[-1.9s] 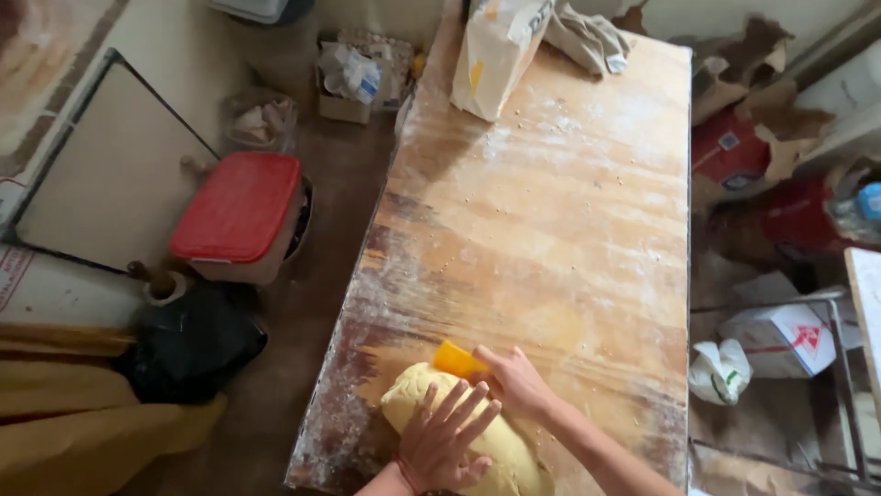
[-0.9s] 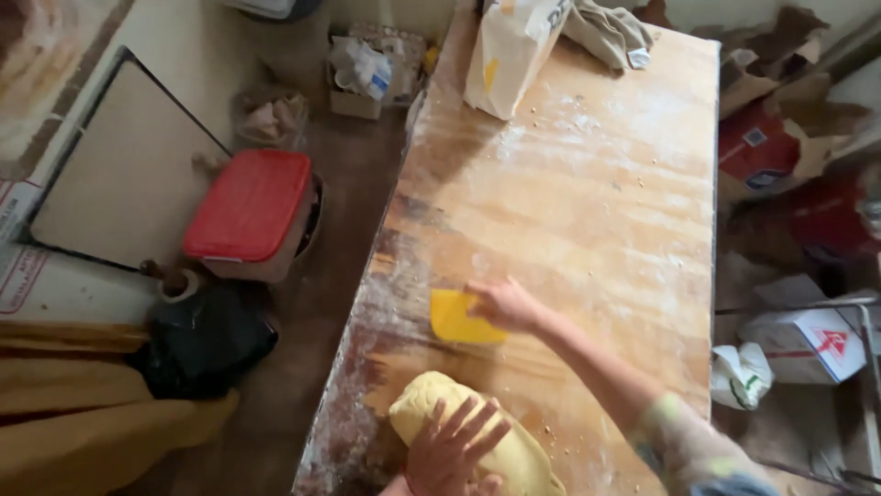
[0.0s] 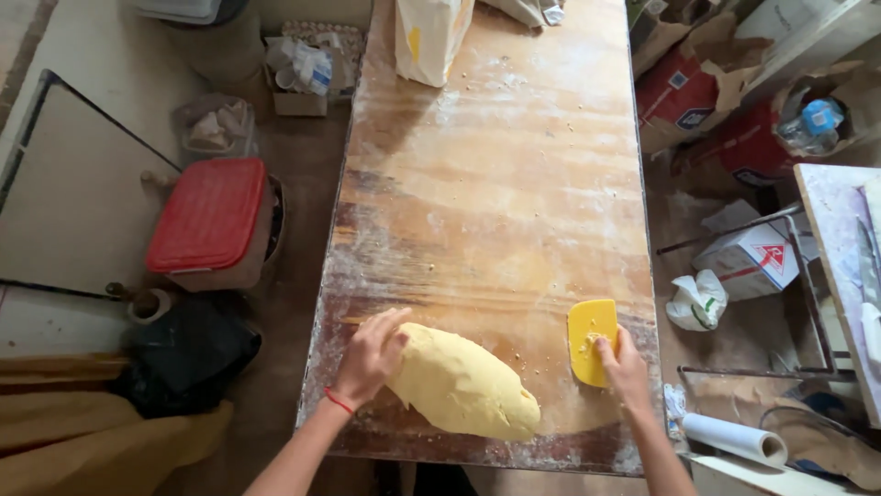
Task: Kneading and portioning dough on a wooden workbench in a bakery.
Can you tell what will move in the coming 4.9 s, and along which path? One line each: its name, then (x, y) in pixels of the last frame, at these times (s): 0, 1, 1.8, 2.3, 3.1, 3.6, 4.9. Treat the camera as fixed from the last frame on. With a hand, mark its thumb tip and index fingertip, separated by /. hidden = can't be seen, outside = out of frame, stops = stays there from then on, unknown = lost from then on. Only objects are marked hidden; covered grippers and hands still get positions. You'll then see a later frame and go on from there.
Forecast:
yellow plastic dough scraper: (592, 342) (541, 391) (541, 391) (541, 391) (541, 391) (534, 402) (502, 260)
large yellow dough mass: (458, 382) (424, 398) (474, 339) (480, 311) (475, 311) (480, 313) (481, 323)
left hand: (407, 333)/(409, 309) (351, 340)/(396, 348) (541, 353)/(527, 326) (524, 340)/(531, 300) (470, 271)/(494, 295) (507, 290)/(495, 239) (498, 311)/(492, 265)
right hand: (601, 339)/(610, 325) (503, 401)/(463, 377) (436, 359)/(428, 326) (443, 318)/(435, 293) (521, 309)/(510, 303) (528, 398)/(572, 378) (493, 289)/(516, 268)

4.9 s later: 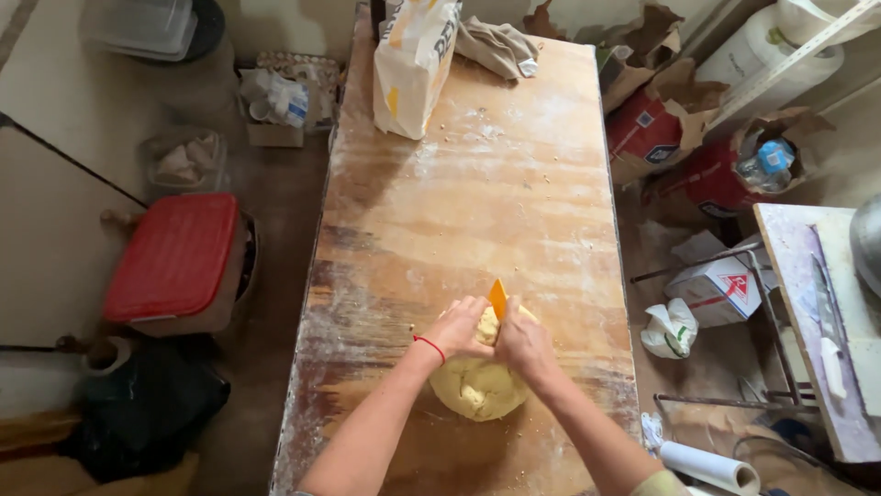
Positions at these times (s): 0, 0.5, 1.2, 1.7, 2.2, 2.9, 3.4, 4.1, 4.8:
yellow plastic dough scraper: (498, 302) (584, 330) (482, 331) (581, 408) (552, 428) (593, 418) (610, 414) hidden hidden
large yellow dough mass: (479, 365) (453, 375) (452, 376) (430, 356) (430, 356) (430, 356) (430, 356) hidden hidden
yellow dough portion: hidden (545, 340) (545, 340) (545, 340) (545, 340) (543, 307) (557, 277) (824, 102) outside
left hand: (497, 354)/(488, 306) (446, 368)/(403, 315) (459, 375)/(427, 312) (525, 401)/(499, 327) (553, 399)/(546, 375) (547, 318)/(524, 280) (555, 280)/(523, 258) (819, 124)/(801, 89) outside
right hand: (490, 331)/(513, 309) (594, 326)/(601, 320) (503, 356)/(503, 341) (587, 414)/(589, 401) (563, 430)/(562, 420) (594, 412)/(604, 371) (650, 315)/(626, 307) (832, 106)/(770, 106) outside/(880, 1)

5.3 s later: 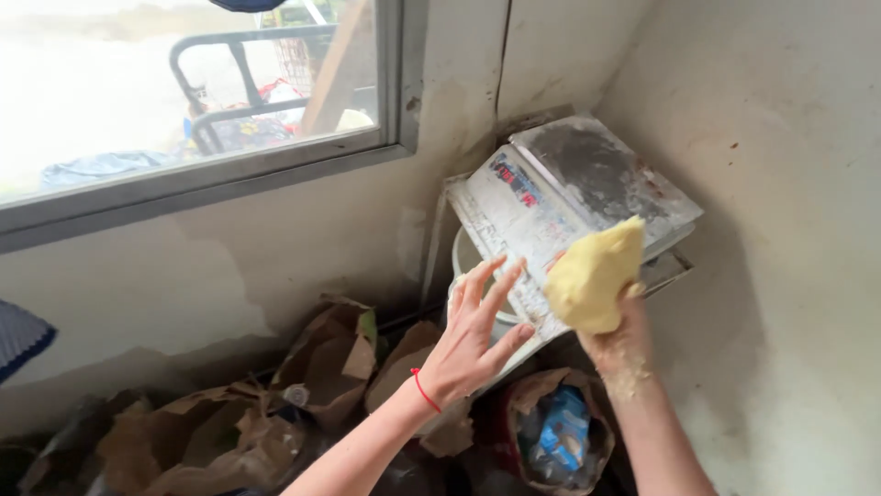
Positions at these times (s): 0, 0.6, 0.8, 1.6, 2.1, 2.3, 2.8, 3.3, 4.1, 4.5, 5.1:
yellow dough portion: (595, 277) (718, 189) (720, 188) (608, 169) (613, 176) (613, 176) (605, 179) (596, 166) outside outside outside
left hand: (532, 331)/(518, 264) (572, 319)/(566, 291) (569, 319)/(565, 293) (551, 309)/(542, 277) (545, 306)/(535, 272) (545, 305)/(534, 272) (544, 306)/(535, 275) (438, 358)/(419, 328) outside unknown
right hand: (638, 290)/(589, 245) (758, 197)/(704, 173) (758, 196)/(706, 174) (601, 186)/(628, 142) (636, 163)/(651, 138) (640, 158)/(655, 138) (626, 187)/(644, 148) (584, 176)/(603, 134) outside outside outside

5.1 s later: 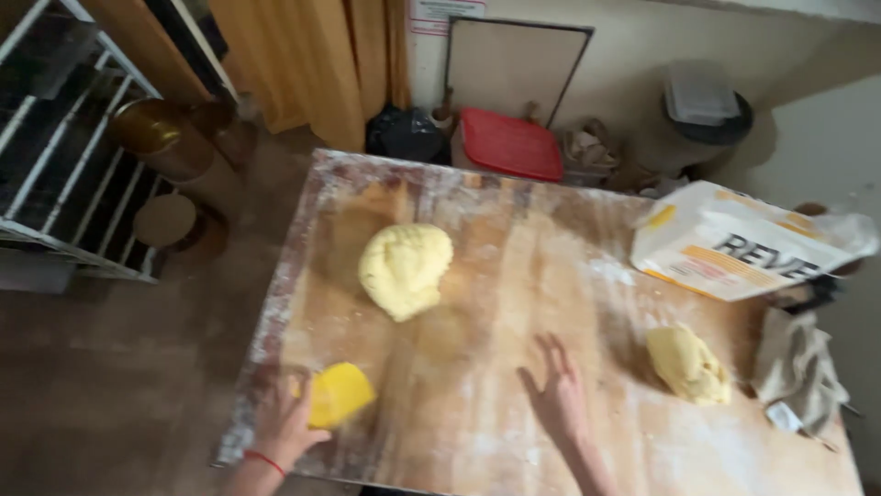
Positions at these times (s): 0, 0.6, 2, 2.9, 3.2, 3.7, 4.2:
yellow plastic dough scraper: (335, 395) (436, 295) (418, 287) (440, 297) (509, 315) (588, 355) (597, 334)
large yellow dough mass: (405, 269) (373, 259) (430, 321) (421, 321) (410, 319) (399, 321) (399, 321)
left hand: (326, 436)/(309, 367) (361, 216)/(345, 246) (436, 353)/(400, 272) (429, 351)/(391, 272) (430, 347)/(383, 270) (478, 362)/(453, 284) (500, 362)/(468, 328)
right hand: (522, 371)/(539, 338) (439, 305)/(445, 290) (434, 313)/(442, 300) (449, 312)/(460, 301) (517, 320)/(525, 318) (596, 357)/(614, 348) (510, 313)/(471, 278)

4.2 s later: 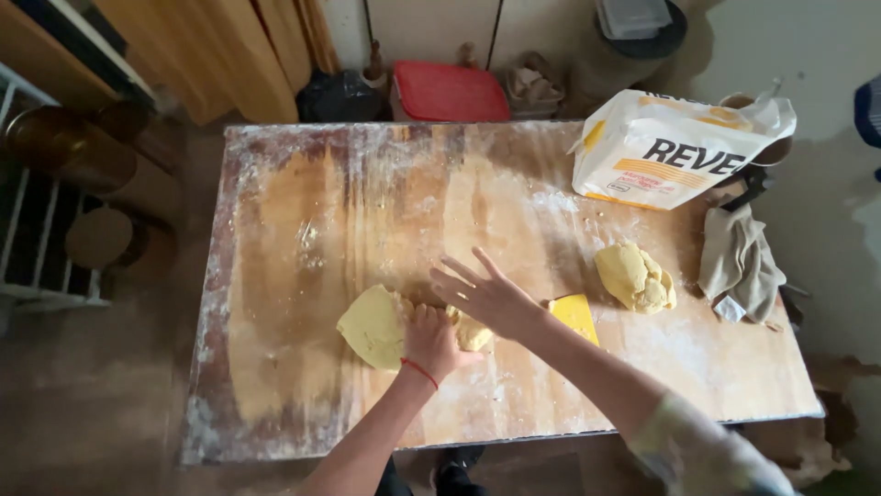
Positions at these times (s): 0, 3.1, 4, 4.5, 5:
yellow dough portion: (469, 329) outside outside outside hidden
right hand: (485, 308)/(439, 279) outside outside outside unknown

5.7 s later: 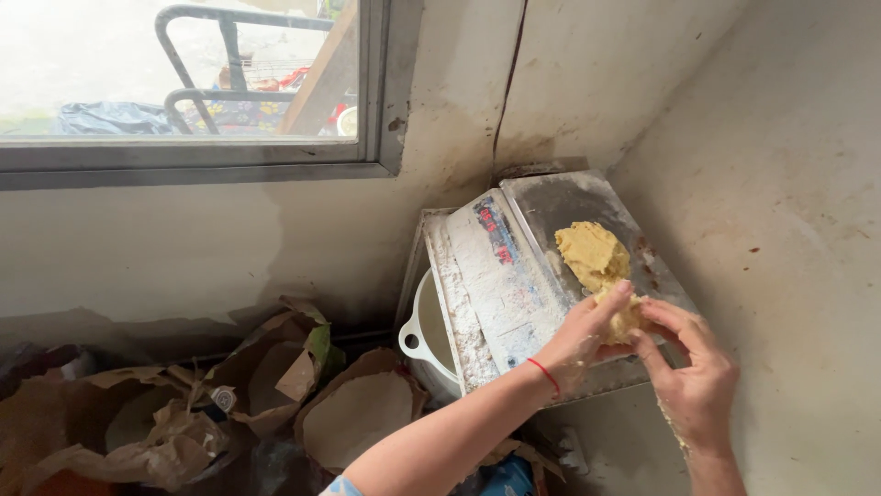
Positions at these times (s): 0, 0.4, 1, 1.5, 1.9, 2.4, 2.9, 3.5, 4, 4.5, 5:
yellow dough portion: (593, 256) (593, 256) (593, 256) (593, 256) (593, 256) (593, 256) (593, 256) (633, 239) outside outside outside
small dough scrap: (619, 316) (617, 320) (529, 296) (530, 299) (569, 312) (573, 307) (538, 307) (319, 391) outside hidden hidden
left hand: (623, 286)/(642, 306) (622, 312)/(626, 316) (512, 267)/(528, 279) (517, 273)/(533, 284) (561, 299)/(576, 301) (572, 304)/(582, 303) (527, 295)/(541, 303) (304, 386)/(332, 378) outside unknown
right hand: (634, 333)/(647, 306) (615, 339)/(627, 308) (619, 274)/(643, 237) (710, 244)/(704, 229) (604, 306)/(604, 275) (588, 320)/(590, 291) (606, 258)/(624, 229) (654, 236)/(665, 223) (229, 475)/(218, 457) outside outside

